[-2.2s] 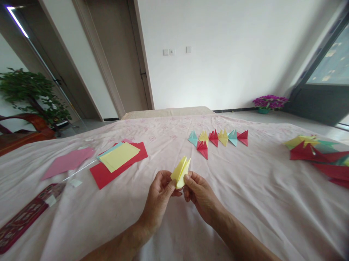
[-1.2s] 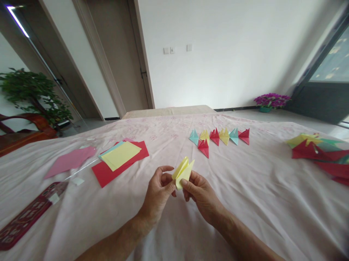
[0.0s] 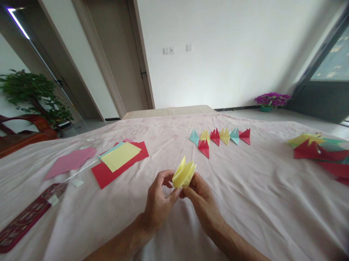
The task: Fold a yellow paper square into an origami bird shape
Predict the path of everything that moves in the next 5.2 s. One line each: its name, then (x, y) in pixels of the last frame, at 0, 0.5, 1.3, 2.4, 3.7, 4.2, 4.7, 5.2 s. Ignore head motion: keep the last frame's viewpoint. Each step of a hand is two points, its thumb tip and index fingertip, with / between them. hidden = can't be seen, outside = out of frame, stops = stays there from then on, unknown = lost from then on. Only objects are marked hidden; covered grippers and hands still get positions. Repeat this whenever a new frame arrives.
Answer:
yellow folded origami paper: (184, 174) (180, 175) (175, 188) (175, 179) (178, 176) (180, 182) (185, 191) (182, 185)
left hand: (179, 186)/(175, 174) (177, 180)/(177, 179) (183, 196)/(177, 180) (182, 186)/(181, 184) (183, 184)/(181, 185) (176, 183)/(171, 179) (176, 190)/(178, 191) (176, 187)/(181, 188)
right hand: (182, 183)/(181, 178) (180, 184)/(182, 186) (188, 189)/(182, 189) (183, 184)/(185, 188) (183, 180)/(184, 185) (181, 186)/(182, 189) (185, 195)/(184, 194) (185, 190)/(190, 199)

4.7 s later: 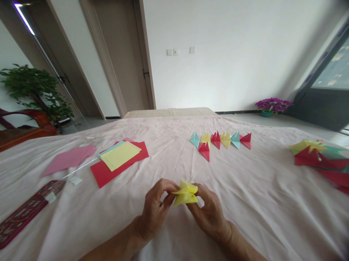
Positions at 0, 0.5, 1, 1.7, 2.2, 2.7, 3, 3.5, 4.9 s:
yellow folded origami paper: (185, 194) (182, 187) (178, 183) (176, 182) (174, 179) (174, 180) (179, 182) (182, 184) (185, 180)
left hand: (176, 192)/(178, 194) (176, 189)/(181, 191) (178, 189)/(178, 188) (180, 184)/(181, 185) (178, 183)/(180, 187) (181, 185)/(180, 188) (181, 185)/(181, 188) (182, 186)/(181, 186) (172, 189)/(182, 178)
right hand: (185, 197)/(184, 197) (185, 193)/(190, 202) (182, 191)/(184, 195) (186, 183)/(183, 189) (178, 191)/(183, 194) (181, 188)/(183, 187) (184, 186)/(186, 191) (194, 187)/(190, 182) (192, 181)/(193, 184)

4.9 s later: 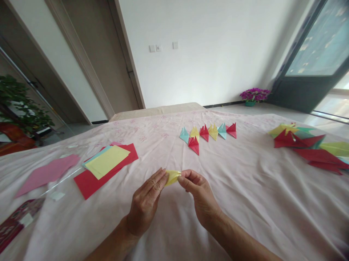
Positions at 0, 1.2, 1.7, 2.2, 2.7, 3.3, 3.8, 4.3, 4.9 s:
yellow folded origami paper: (172, 178) (173, 177) (172, 175) (171, 176) (172, 177) (172, 178) (168, 179) (169, 185) (170, 185)
left hand: (160, 189)/(169, 176) (160, 188)/(170, 179) (158, 186)/(167, 176) (161, 186)/(167, 177) (163, 186)/(168, 177) (164, 186)/(168, 178) (164, 181)/(167, 179) (169, 183)/(172, 183) (169, 182)/(173, 177)
right hand: (179, 178)/(181, 180) (182, 178)/(182, 179) (187, 172)/(188, 173) (180, 176)/(180, 179) (177, 179)/(178, 178) (178, 179)/(181, 183) (185, 171)/(184, 171) (180, 178)/(178, 174) (180, 176)/(181, 174)

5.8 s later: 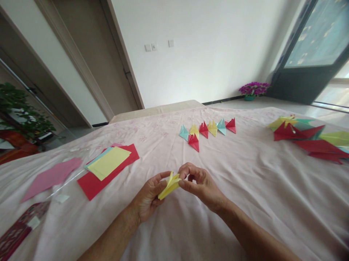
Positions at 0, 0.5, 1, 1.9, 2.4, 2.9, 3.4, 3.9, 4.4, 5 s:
yellow folded origami paper: (171, 185) (172, 184) (171, 184) (166, 180) (167, 181) (167, 182) (168, 181) (170, 182) (175, 180) (177, 176)
left hand: (169, 178)/(172, 174) (169, 180)/(170, 173) (169, 180)/(171, 173) (163, 175)/(161, 165) (163, 177)/(157, 163) (162, 179)/(155, 165) (164, 178)/(157, 166) (167, 180)/(161, 170) (170, 181)/(172, 188) (173, 188)/(176, 193)
right hand: (178, 181)/(182, 183) (181, 180)/(183, 182) (182, 180)/(184, 181) (184, 174)/(188, 177) (176, 179)/(178, 179) (178, 176)/(179, 181) (183, 170)/(181, 167) (174, 177)/(174, 179) (181, 168)/(182, 178) (179, 171)/(181, 180)

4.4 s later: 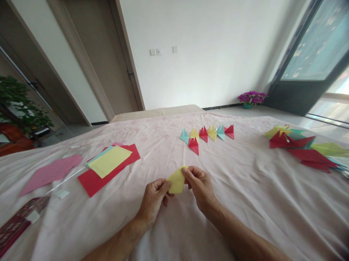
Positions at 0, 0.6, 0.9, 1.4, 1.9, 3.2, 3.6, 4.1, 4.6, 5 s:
yellow folded origami paper: (177, 181) (179, 177) (176, 180) (175, 179) (173, 181) (173, 182) (174, 178) (168, 178) (175, 176) (175, 174)
left hand: (172, 181)/(173, 188) (175, 187)/(177, 193) (171, 182)/(173, 189) (168, 180)/(170, 180) (168, 179)/(169, 181) (168, 179)/(169, 182) (170, 180)/(168, 176) (159, 173)/(157, 170) (168, 178)/(167, 180) (171, 180)/(168, 182)
right hand: (183, 169)/(183, 178) (180, 172)/(182, 181) (176, 176)/(178, 183) (172, 182)/(177, 186) (174, 183)/(174, 185) (173, 185)/(174, 180) (179, 175)/(179, 178) (175, 184)/(174, 171) (180, 175)/(182, 164) (176, 176)/(180, 169)

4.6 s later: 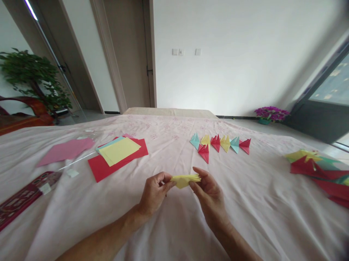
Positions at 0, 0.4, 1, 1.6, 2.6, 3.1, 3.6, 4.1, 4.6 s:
yellow folded origami paper: (184, 181) (185, 179) (172, 188) (177, 189) (187, 180) (185, 179) (182, 192) (184, 198) (181, 191)
left hand: (176, 182)/(174, 183) (179, 185)/(175, 185) (180, 187)/(179, 189) (182, 191)/(181, 188) (178, 193)/(182, 187) (177, 190)/(181, 190) (179, 191)/(175, 194) (180, 203)/(177, 200) (180, 196)/(176, 195)
right hand: (191, 181)/(193, 170) (186, 182)/(191, 175) (185, 189)/(186, 192) (184, 189)/(184, 191) (187, 182)/(186, 187) (186, 181)/(184, 186) (184, 191)/(184, 195) (183, 197)/(183, 203) (183, 193)/(183, 197)

